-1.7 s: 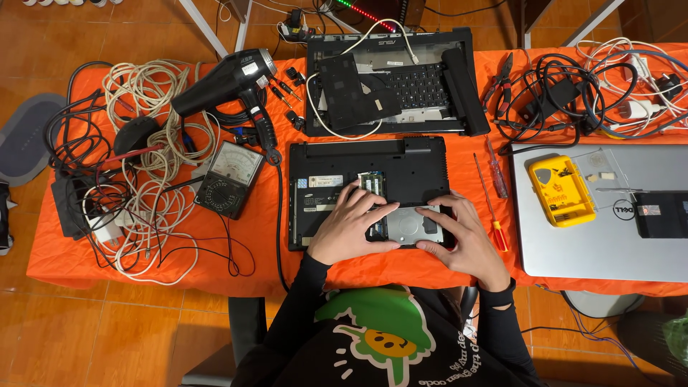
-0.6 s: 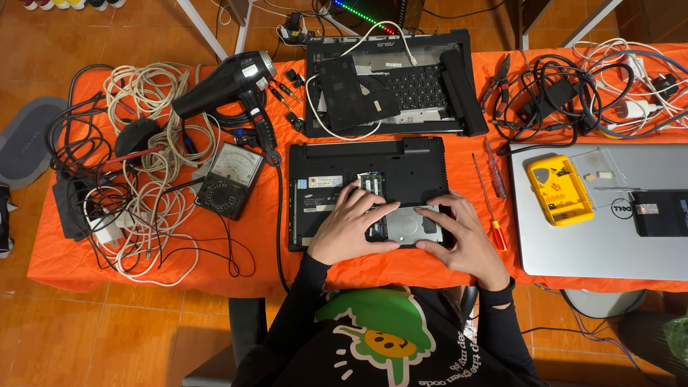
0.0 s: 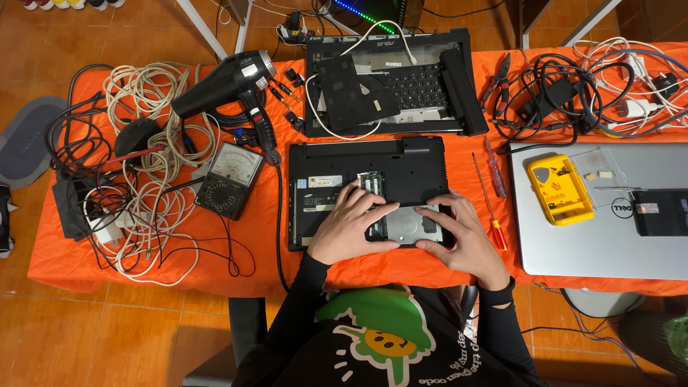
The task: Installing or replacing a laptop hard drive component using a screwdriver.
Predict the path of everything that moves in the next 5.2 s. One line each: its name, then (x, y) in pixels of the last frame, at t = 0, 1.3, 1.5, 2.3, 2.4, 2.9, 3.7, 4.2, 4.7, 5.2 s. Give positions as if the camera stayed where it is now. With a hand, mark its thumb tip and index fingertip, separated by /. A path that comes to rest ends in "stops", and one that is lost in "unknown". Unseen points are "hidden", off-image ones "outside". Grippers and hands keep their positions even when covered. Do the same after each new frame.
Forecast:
left hand: (397, 248)/(396, 206) (397, 249)/(394, 208) (397, 250)/(394, 209) (399, 251)/(394, 209) (398, 253)/(394, 209) (399, 252)/(393, 209) (399, 247)/(388, 208) (397, 242)/(386, 207) (395, 247)/(385, 214) (394, 249)/(384, 216)
right hand: (416, 248)/(417, 212) (418, 250)/(421, 208) (418, 249)/(421, 208) (427, 252)/(427, 207) (427, 252)/(427, 208) (429, 251)/(429, 205) (427, 250)/(425, 206) (426, 248)/(425, 207) (425, 245)/(426, 212) (426, 241)/(426, 213)

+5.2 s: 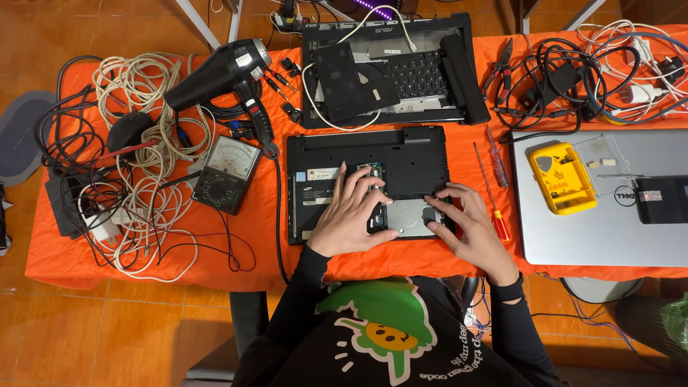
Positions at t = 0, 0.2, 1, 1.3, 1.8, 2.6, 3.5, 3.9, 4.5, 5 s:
left hand: (396, 238)/(385, 204) (396, 238)/(384, 206) (393, 233)/(384, 207) (395, 231)/(384, 208) (395, 231)/(384, 208) (397, 232)/(387, 204) (395, 235)/(385, 205) (383, 234)/(373, 204) (332, 196)/(329, 193) (331, 198)/(330, 193)
right hand: (428, 229)/(428, 201) (428, 229)/(427, 202) (433, 221)/(428, 205) (438, 215)/(432, 198) (440, 214)/(429, 200) (483, 203)/(469, 192) (461, 218)/(436, 208) (450, 221)/(435, 209) (376, 223)/(379, 214) (378, 228)/(379, 222)

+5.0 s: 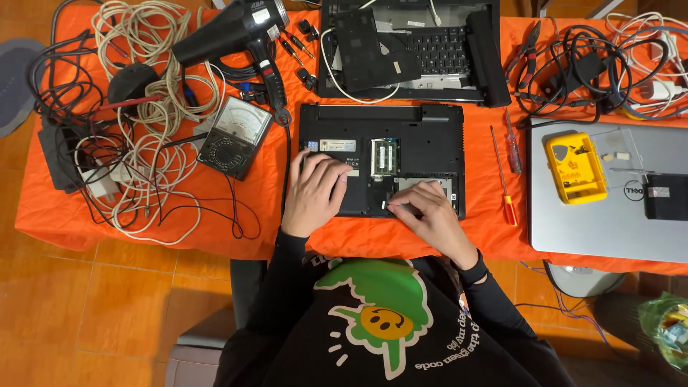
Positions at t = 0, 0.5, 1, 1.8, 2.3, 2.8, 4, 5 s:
left hand: (345, 176)/(345, 170) (364, 195)/(358, 186) (383, 208)/(374, 201) (383, 201)/(379, 194) (385, 206)/(384, 193) (383, 204)/(384, 195) (380, 219)/(372, 200) (382, 224)/(374, 206)

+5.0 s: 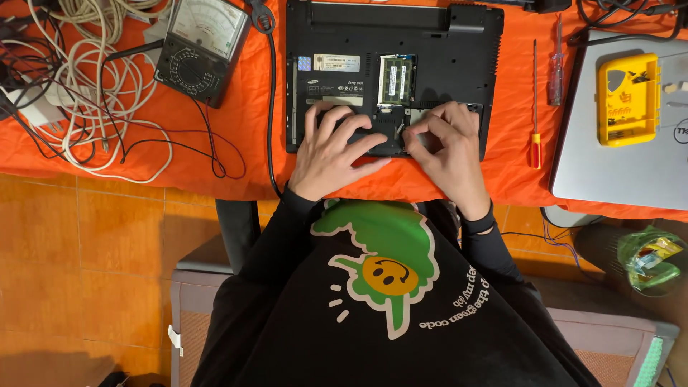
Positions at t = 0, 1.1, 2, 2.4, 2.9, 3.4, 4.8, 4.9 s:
left hand: (386, 161)/(377, 140) (383, 165)/(387, 147) stops

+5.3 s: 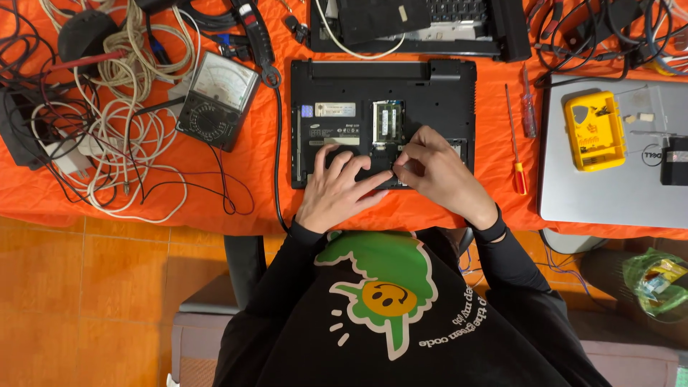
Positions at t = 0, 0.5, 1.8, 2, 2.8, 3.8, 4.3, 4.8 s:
right hand: (397, 172)/(401, 167) (400, 171)/(399, 162) (397, 185)/(393, 175) (397, 185)/(391, 174) (397, 186)/(393, 177) (402, 194)/(401, 183) stops

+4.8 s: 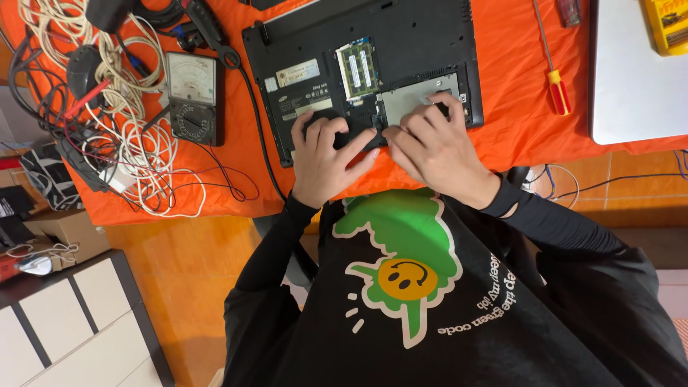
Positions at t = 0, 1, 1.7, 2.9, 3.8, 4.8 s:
left hand: (373, 149)/(372, 132) (376, 154)/(370, 132) (367, 148)/(369, 128) (360, 142)/(365, 123) (359, 141)/(366, 124) (373, 147)/(367, 121)
right hand: (392, 144)/(392, 134) (386, 139)/(377, 126) (390, 135)/(373, 118) (400, 132)/(381, 119) (393, 132)/(379, 119) (441, 107)/(431, 95)

